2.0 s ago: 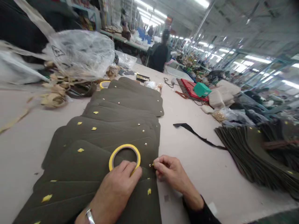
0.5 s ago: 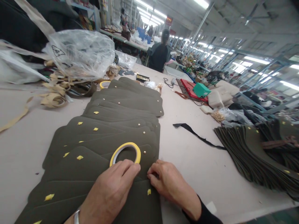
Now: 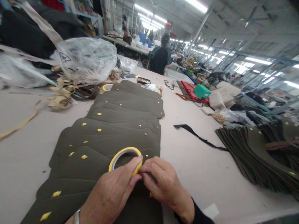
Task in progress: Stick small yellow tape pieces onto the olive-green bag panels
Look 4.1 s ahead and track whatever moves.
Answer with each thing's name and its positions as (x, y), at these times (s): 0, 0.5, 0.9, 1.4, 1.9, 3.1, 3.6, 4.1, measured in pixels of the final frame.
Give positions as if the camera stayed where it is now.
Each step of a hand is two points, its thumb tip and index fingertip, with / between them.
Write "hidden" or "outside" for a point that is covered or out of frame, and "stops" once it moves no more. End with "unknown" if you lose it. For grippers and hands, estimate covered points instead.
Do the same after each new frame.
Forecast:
yellow tape roll: (126, 163) (127, 162) (127, 161) (127, 162) (126, 162) (124, 162) (121, 165) (113, 162)
small yellow tape piece: hidden (144, 163) (143, 153) (139, 153) hidden (150, 166) stops
olive-green bag panel: (96, 202) (96, 202) (96, 202) (96, 202) (96, 202) (96, 202) (97, 214) (98, 199)
left hand: (137, 178)/(142, 160) (138, 176)/(143, 178) (135, 176)/(140, 176) (135, 177)/(140, 177) (134, 178)/(140, 176) (129, 181)/(138, 177) (134, 180)/(139, 179) (123, 183)/(129, 175)
right hand: (144, 173)/(138, 173) (148, 164)/(148, 168) (150, 159)/(146, 161) (151, 156)/(148, 155) (148, 155)/(146, 156) (156, 184)/(152, 176) (159, 221)/(153, 216) outside

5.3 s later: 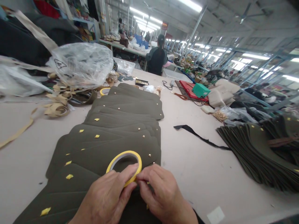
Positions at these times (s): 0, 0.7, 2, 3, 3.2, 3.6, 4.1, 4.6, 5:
yellow tape roll: (124, 168) (125, 162) (123, 159) (122, 161) (117, 158) (123, 156) (123, 156) (124, 157) (120, 161)
left hand: (132, 187)/(136, 169) (133, 176)/(141, 175) (130, 174)/(137, 172) (135, 170)/(135, 172) (131, 168)/(133, 173) (132, 169)/(138, 168) (131, 169)/(137, 169) (132, 170)/(138, 168) (127, 173)/(134, 174)
right hand: (142, 181)/(134, 182) (151, 155)/(150, 159) (151, 156)/(148, 159) unknown

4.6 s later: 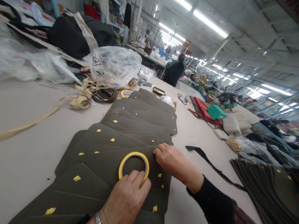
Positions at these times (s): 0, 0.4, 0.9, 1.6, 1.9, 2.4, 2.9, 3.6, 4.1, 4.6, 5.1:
yellow tape roll: (134, 169) (129, 172) (127, 182) (130, 190) (143, 191) (143, 190) (149, 188) (137, 177) (137, 177) (140, 176) (145, 182)
small yellow tape piece: hidden hidden (157, 153) (156, 202) hidden hidden hidden hidden hidden hidden hidden
small yellow tape piece: hidden hidden hidden hidden hidden hidden (164, 201) (163, 190) (164, 192) hidden hidden
olive-green bag panel: (117, 157) (117, 157) (117, 157) (105, 189) (105, 207) stops
left hand: (141, 188)/(147, 187) (136, 190)/(142, 194) (141, 196)/(144, 201) (147, 217)/outside (152, 209)/(159, 199) (151, 215)/(161, 194) (162, 215)/(167, 218) (142, 200)/(147, 202) (143, 199)/(147, 203) (148, 200)/(155, 199) (157, 201)/(161, 178)
right hand: (158, 153)/(157, 157) (158, 149)/(157, 152) (162, 150)/(162, 141) (168, 202)/(161, 196) (171, 207)/(165, 202) (162, 215)/(155, 216) (165, 197)/(165, 203) (166, 192)/(163, 196) (171, 195)/(166, 195) (165, 188)/(161, 195) (162, 201)/(156, 199)

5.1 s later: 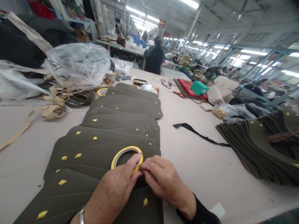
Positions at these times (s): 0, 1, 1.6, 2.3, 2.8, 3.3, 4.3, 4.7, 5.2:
yellow tape roll: (127, 162) (128, 158) (125, 159) (120, 161) hidden hidden (125, 163) (135, 159) (129, 159)
small yellow tape piece: hidden (150, 144) (149, 144) (150, 143) (150, 171) hidden hidden hidden hidden
olive-green bag panel: (104, 161) (104, 161) (104, 161) (104, 161) (99, 184) (98, 193) stops
left hand: (140, 173)/(142, 155) (134, 171)/(141, 170) (131, 170)/(138, 171) (133, 170)/(136, 176) unknown
right hand: (145, 172)/(140, 171) (152, 144)/(150, 147) (153, 147)/(150, 150) (152, 143)/(154, 135) (159, 170)/(155, 167) (155, 173)/(154, 168) (148, 172)/(144, 174) (154, 157)/(155, 160) (155, 153)/(154, 157)

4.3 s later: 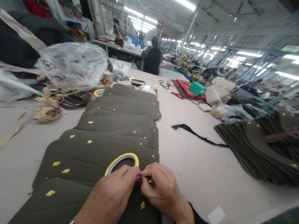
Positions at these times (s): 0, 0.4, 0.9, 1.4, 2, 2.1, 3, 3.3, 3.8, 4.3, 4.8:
yellow tape roll: (122, 169) (132, 164) (126, 163) (126, 163) (125, 161) (125, 163) (125, 170) (129, 171) (122, 172) stops
small yellow tape piece: hidden hidden hidden hidden hidden hidden (143, 173) (151, 168) (150, 181) hidden hidden
left hand: (136, 178)/(138, 182) (143, 177)/(146, 178) (132, 179)/(140, 178) (132, 178)/(140, 177) (135, 175)/(144, 168) (138, 176)/(144, 160) (139, 180)/(143, 181) (139, 187)/(144, 190) (129, 187)/(135, 191) stops
right hand: (146, 177)/(141, 179) (152, 161)/(153, 164) (153, 156)/(152, 160) (158, 159)/(153, 161) (155, 155)/(150, 157) (154, 155)/(150, 154) (149, 177)/(144, 179) (151, 170)/(152, 172) (153, 182)/(152, 186) (152, 180)/(148, 172) (153, 186)/(152, 192)

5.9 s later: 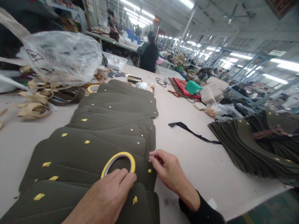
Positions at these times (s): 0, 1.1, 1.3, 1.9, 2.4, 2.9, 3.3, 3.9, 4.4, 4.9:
yellow tape roll: (118, 169) (104, 159) (105, 159) (112, 157) (115, 152) (114, 152) (113, 150) (103, 154) (107, 157) (111, 155)
small yellow tape piece: hidden hidden hidden (135, 151) (139, 150) (139, 149) (138, 152) (137, 158) (137, 164) hidden
olive-green bag panel: (93, 171) (84, 179) stops
left hand: (125, 184)/(132, 189) (118, 171)/(121, 149) (117, 173)/(124, 160) (123, 170)/(131, 173) (124, 165)/(129, 165) (124, 165)/(128, 165) (122, 162)/(128, 161) (115, 164)/(122, 163) (121, 167)/(127, 148) (123, 165)/(127, 169)
right hand: (152, 160)/(149, 158) (126, 168)/(118, 164) (126, 169)/(120, 170) (137, 150)/(137, 154) (143, 151)/(140, 153) (145, 149)/(143, 146) (140, 151)/(138, 154) (141, 161)/(138, 167) (129, 164)/(122, 164) (133, 160)/(131, 165)

